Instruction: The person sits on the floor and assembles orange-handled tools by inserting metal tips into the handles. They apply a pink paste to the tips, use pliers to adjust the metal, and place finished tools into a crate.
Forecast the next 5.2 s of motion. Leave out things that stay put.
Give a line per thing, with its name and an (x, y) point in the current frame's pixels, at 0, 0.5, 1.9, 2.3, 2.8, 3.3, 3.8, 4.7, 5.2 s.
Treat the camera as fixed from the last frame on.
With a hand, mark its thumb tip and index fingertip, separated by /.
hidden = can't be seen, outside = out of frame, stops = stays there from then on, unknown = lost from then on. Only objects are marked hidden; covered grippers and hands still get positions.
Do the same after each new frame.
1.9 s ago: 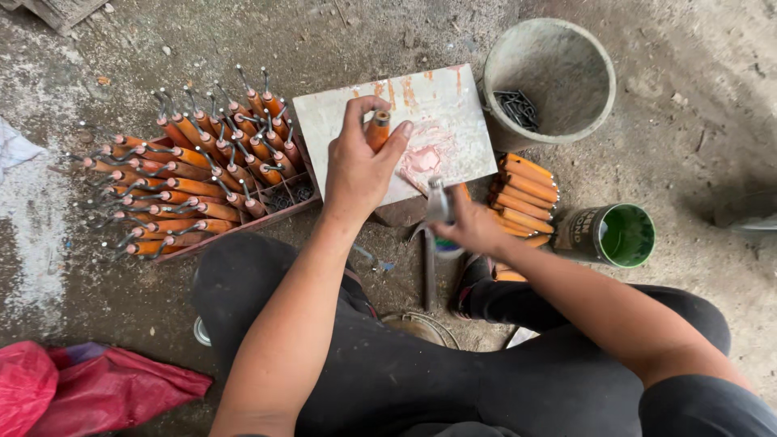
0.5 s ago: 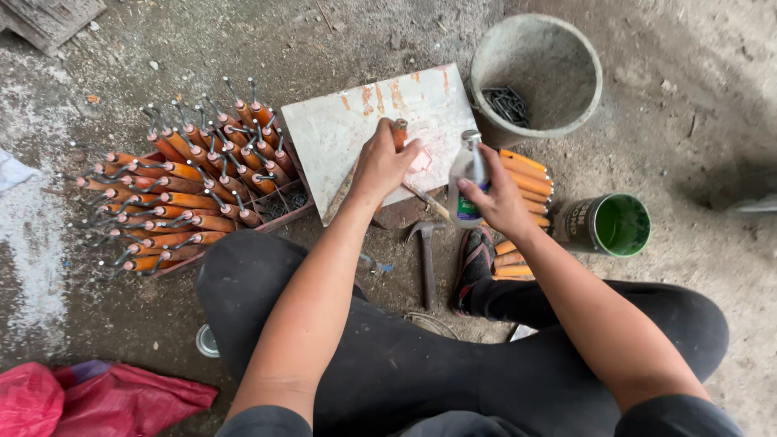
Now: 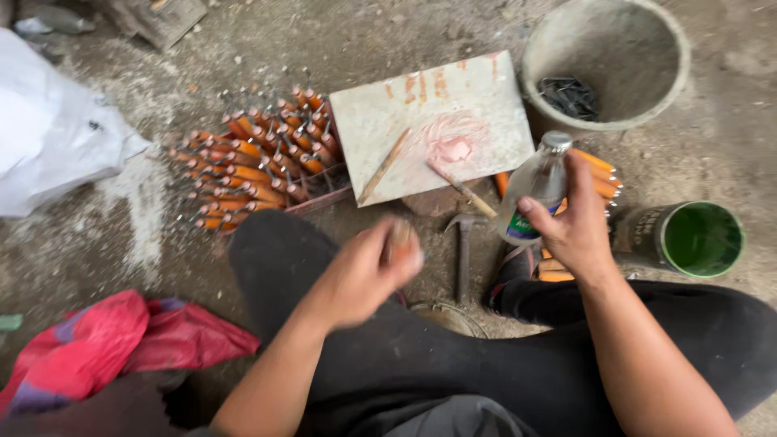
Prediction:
orange wooden tool handle: (397, 245) (360, 394) (371, 376) stops
small clear bottle with label: (535, 194) (509, 211) (476, 178) (483, 195) (486, 161) (488, 152) (486, 151) stops
silver bottle cap: (556, 141) (522, 158) hidden hidden hidden (429, 116) stops
left hand: (409, 260)/(399, 252) (420, 396)/(413, 367) (473, 136)/(459, 155) (484, 144)/(473, 149) (448, 108)/(441, 124) (434, 119)/(429, 105) (430, 124)/(428, 112) (432, 128)/(429, 115) (435, 128)/(433, 115)
right hand: (522, 199)/(560, 146) (490, 224)/(523, 164) (466, 195)/(482, 156) (468, 203)/(474, 171) (470, 180)/(490, 141) (477, 171)/(493, 135) stops

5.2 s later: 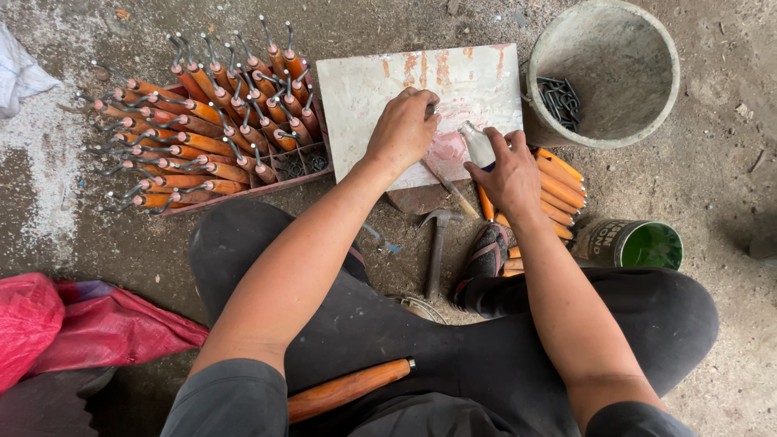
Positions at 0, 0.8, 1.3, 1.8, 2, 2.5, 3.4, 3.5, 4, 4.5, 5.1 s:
orange wooden tool handle: (348, 387) (348, 387) (348, 387) (348, 387) (348, 387) (348, 387) (348, 387) (348, 387) (348, 387) (390, 394) (371, 236)
small clear bottle with label: (478, 146) (477, 145) (475, 144) (477, 142) (478, 142) (480, 184) (390, 245) (390, 244) (391, 237) (393, 230) (393, 230)
silver bottle cap: (430, 109) (430, 111) (433, 111) (436, 112) (444, 111) (485, 149) (391, 236) stops
wooden-handled mixing spatula: (452, 188) (452, 188) (452, 188) (452, 188) (452, 188) (452, 188) (452, 188) (452, 188) (452, 188) (450, 184) (461, 166)
left hand: (435, 118)/(433, 102) (439, 121)/(433, 108) (444, 117)/(436, 110) (444, 118)/(437, 110) (454, 116)/(448, 105) (490, 160)/(483, 130) (444, 183)/(431, 137) (443, 182)/(430, 138) (449, 319)/(435, 302) (407, 410)/(425, 385) (438, 165)/(425, 157)
right hand: (468, 167)/(488, 130) (466, 167)/(486, 129) (466, 166)/(485, 129) (464, 164)/(486, 126) (458, 159)/(487, 123) (455, 184)/(485, 149) (389, 258)/(391, 223) (386, 252)/(388, 222) (434, 228)/(430, 209) (455, 189)/(470, 181) (465, 185)/(466, 180)

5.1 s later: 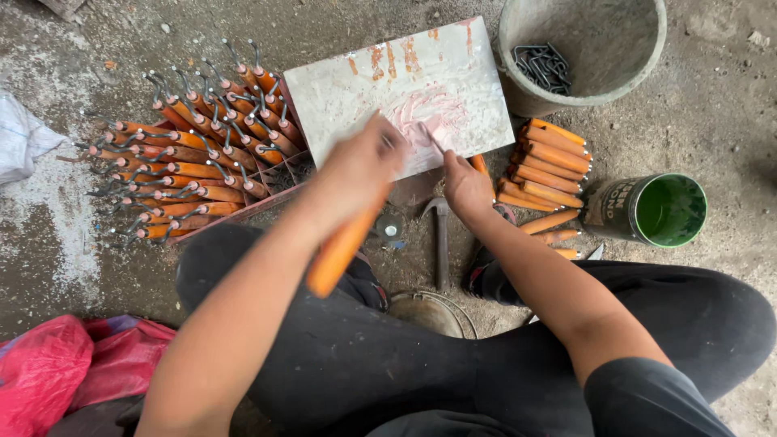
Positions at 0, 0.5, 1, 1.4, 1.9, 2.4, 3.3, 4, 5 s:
orange wooden tool handle: (348, 233) (341, 148) (358, 132) (364, 132) stops
wooden-handled mixing spatula: (442, 151) (438, 163) (446, 147) (455, 140) (437, 155) (428, 159) (440, 146) (431, 120) (435, 141)
left hand: (402, 151)/(391, 147) (355, 59)/(355, 59) (374, 51)/(376, 53) (372, 44)/(386, 60) (381, 39)/(395, 55) (384, 38)/(398, 55) (375, 44)/(387, 59) (376, 50)/(389, 62) (382, 44)/(393, 59)
right hand: (453, 170)/(453, 165) (454, 181)/(443, 166) (454, 167)/(453, 160) (470, 164)/(467, 161) (438, 178)/(439, 174) (440, 177)/(438, 168) (444, 163)/(442, 163) (445, 150)/(440, 143) (446, 161)/(446, 161)

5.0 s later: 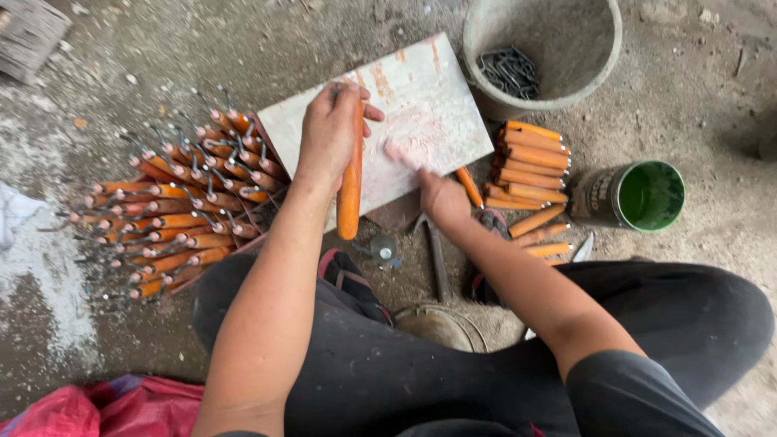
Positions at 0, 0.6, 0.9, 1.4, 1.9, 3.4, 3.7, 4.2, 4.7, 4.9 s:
wooden-handled mixing spatula: (416, 168) (430, 184) (425, 175) (443, 162) (443, 161) (426, 183) (421, 183) (430, 158) (410, 182) (413, 158)
left hand: (353, 89)/(365, 100) (343, 84)/(358, 95) (349, 87)/(362, 97) (346, 86)/(359, 95) (347, 83)/(360, 93) (358, 89)/(370, 100) (361, 86)/(373, 97) (362, 91)/(372, 101) (366, 91)/(377, 102) (368, 93)/(380, 104)
right hand: (430, 182)/(430, 181) (438, 199)/(439, 189) (431, 181)/(436, 185) (447, 172)/(451, 176) (451, 168)/(452, 168) (435, 188)/(439, 186) (434, 181)/(435, 187) (439, 178)/(441, 176) (425, 185)/(425, 182) (425, 178)/(426, 169)

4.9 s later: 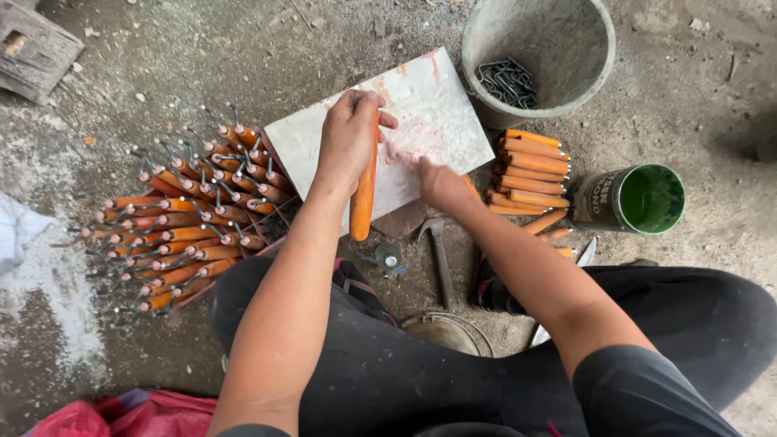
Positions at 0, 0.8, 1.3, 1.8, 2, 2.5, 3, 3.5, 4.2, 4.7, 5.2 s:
wooden-handled mixing spatula: (414, 163) (429, 182) (417, 197) (436, 178) (414, 188) (434, 183) (437, 181) (431, 183) stops
right hand: (426, 182)/(426, 173) (437, 183)/(438, 192) (427, 197)/(427, 193) (435, 186)/(442, 185) (423, 186)/(427, 185) (433, 187)/(435, 190) (440, 185)/(443, 192) (434, 190)/(439, 191) (440, 205)/(437, 188) (455, 208)/(439, 185) (447, 217)/(433, 185)

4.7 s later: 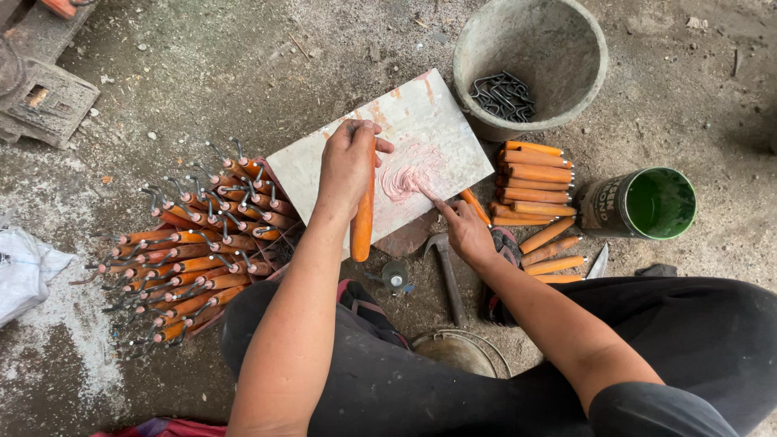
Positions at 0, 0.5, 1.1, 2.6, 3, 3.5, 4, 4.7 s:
orange wooden tool handle: (363, 199) (364, 198) (364, 197) hidden (314, 226) (313, 178) (326, 143) (330, 140)
bent metal tip: hidden hidden hidden hidden hidden (422, 167) (426, 191) (425, 201)
left hand: (369, 123)/(379, 131) (370, 122)/(380, 132) (369, 123)/(380, 131) (261, 206)/(270, 206) (287, 216)/(302, 218) (290, 162)/(314, 157) (299, 112)/(331, 126) (312, 107)/(333, 126)
right hand: (458, 221)/(440, 199) (450, 230)/(434, 200) (454, 233)/(434, 200) (508, 108)/(512, 103) (504, 89)/(516, 83) (440, 185)/(450, 180) (445, 193)/(443, 193) (445, 192)/(444, 203)

